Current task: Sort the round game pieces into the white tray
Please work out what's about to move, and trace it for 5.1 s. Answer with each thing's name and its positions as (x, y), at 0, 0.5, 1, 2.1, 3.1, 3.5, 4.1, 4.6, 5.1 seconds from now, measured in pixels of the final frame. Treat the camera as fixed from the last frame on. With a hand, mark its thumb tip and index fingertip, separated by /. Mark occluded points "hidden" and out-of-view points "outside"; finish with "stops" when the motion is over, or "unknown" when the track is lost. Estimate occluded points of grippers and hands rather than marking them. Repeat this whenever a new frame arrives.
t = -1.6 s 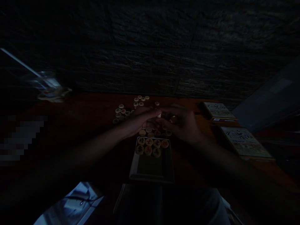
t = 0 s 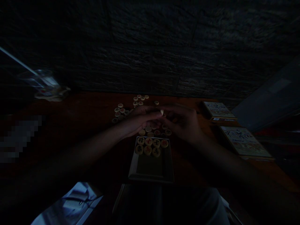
left hand: (163, 115)/(164, 113) (164, 118)/(162, 109) (161, 112)/(164, 108) (161, 116)/(161, 110) (162, 112)/(161, 111) (162, 111)/(162, 111) (159, 109)/(157, 109) (154, 104)/(155, 110) (154, 105)/(155, 111)
right hand: (160, 118)/(156, 108) (159, 113)/(161, 112) (158, 113)/(161, 114) (158, 114)/(157, 114) (160, 119)/(157, 112) (161, 118)/(158, 112) (162, 118)/(160, 114) (167, 124)/(163, 119) (174, 156)/(162, 148)

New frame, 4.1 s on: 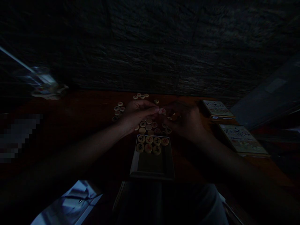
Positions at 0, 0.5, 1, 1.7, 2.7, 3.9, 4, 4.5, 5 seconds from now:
round wooden chess piece: (162, 111) hidden hidden hidden (165, 152) stops
left hand: (160, 108)/(157, 107) (155, 103)/(155, 108) (154, 104)/(155, 110) (152, 101)/(153, 107) (141, 103)/(144, 103) (159, 113)/(158, 105) (159, 111)/(158, 106) (160, 110)/(161, 109) (159, 114)/(160, 108)
right hand: (163, 116)/(161, 112) (167, 122)/(164, 117) (175, 154)/(162, 146) (174, 157)/(163, 153) (168, 108)/(164, 107) (155, 108)/(157, 109) (156, 107)/(157, 108) (157, 105)/(158, 112) (154, 108)/(154, 111)

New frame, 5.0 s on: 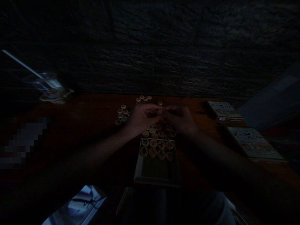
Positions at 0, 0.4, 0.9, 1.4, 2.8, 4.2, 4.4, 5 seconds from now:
left hand: (163, 117)/(164, 110) (163, 113)/(164, 105) (163, 117)/(164, 110) (162, 108)/(163, 105) (164, 113)/(162, 105) (162, 110)/(162, 105) (163, 111)/(162, 104) (165, 112)/(163, 106)

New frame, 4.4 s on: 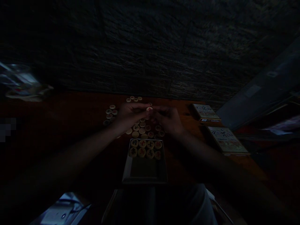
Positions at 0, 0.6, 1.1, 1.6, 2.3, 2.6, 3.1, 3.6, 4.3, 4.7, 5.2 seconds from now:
left hand: (154, 112)/(153, 106) (155, 113)/(154, 107) (156, 120)/(155, 112) (155, 115)/(154, 107) (153, 109)/(153, 111) (153, 110)/(153, 115) (153, 111)/(153, 116) (153, 111)/(153, 116) (152, 111)/(153, 108) (155, 114)/(154, 108) (155, 116)/(156, 111)
right hand: (150, 111)/(148, 112) (151, 109)/(150, 113) (147, 114)/(151, 115) (151, 112)/(151, 109) (151, 116)/(150, 108) (150, 116)/(149, 108) (150, 118)/(148, 109) (149, 118)/(147, 109) (152, 114)/(149, 107) (150, 110)/(153, 111) (149, 111)/(153, 113)

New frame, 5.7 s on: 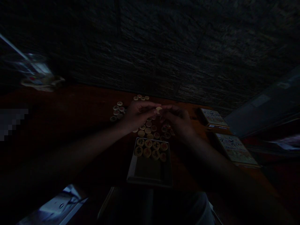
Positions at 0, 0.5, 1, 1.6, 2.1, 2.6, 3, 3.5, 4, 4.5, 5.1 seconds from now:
round wooden chess piece: (159, 110) (160, 112) (159, 107) (158, 110) (158, 115) hidden hidden hidden hidden (164, 156) (164, 156)
left hand: (162, 111)/(162, 107) (162, 118)/(163, 110) (159, 107)/(159, 105) (160, 108)/(161, 106) (160, 111)/(159, 107) (153, 103)/(156, 107) (155, 106)/(156, 108) (155, 106)/(156, 109) (151, 101)/(154, 104) (133, 88)/(138, 90) (108, 47)/(119, 56)
right hand: (159, 111)/(159, 109) (158, 111)/(159, 114) (159, 111)/(157, 109) (160, 115)/(158, 106) (159, 120)/(156, 115) (173, 146)/(166, 141) (174, 160)/(163, 154) (173, 162)/(162, 157) (174, 153)/(168, 148) (175, 107)/(172, 105) (172, 111)/(168, 108)

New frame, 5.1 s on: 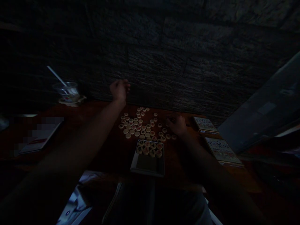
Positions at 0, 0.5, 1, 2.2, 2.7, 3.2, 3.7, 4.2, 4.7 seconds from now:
left hand: (120, 77)/(126, 82) (140, 102)/(141, 104) (133, 110)/(136, 110) (123, 115)/(123, 115) (131, 116)/(131, 116) (138, 124)/(138, 123) (139, 119)/(139, 122) (141, 119)/(141, 121) (143, 133)/(146, 132)
right hand: (167, 119)/(164, 117) (168, 119)/(164, 118) (166, 119)/(164, 119) (170, 117)/(168, 118) (169, 117)/(167, 118) (167, 119)/(164, 119) (150, 130)/(145, 131) (150, 130)/(150, 133) (159, 124)/(156, 124)

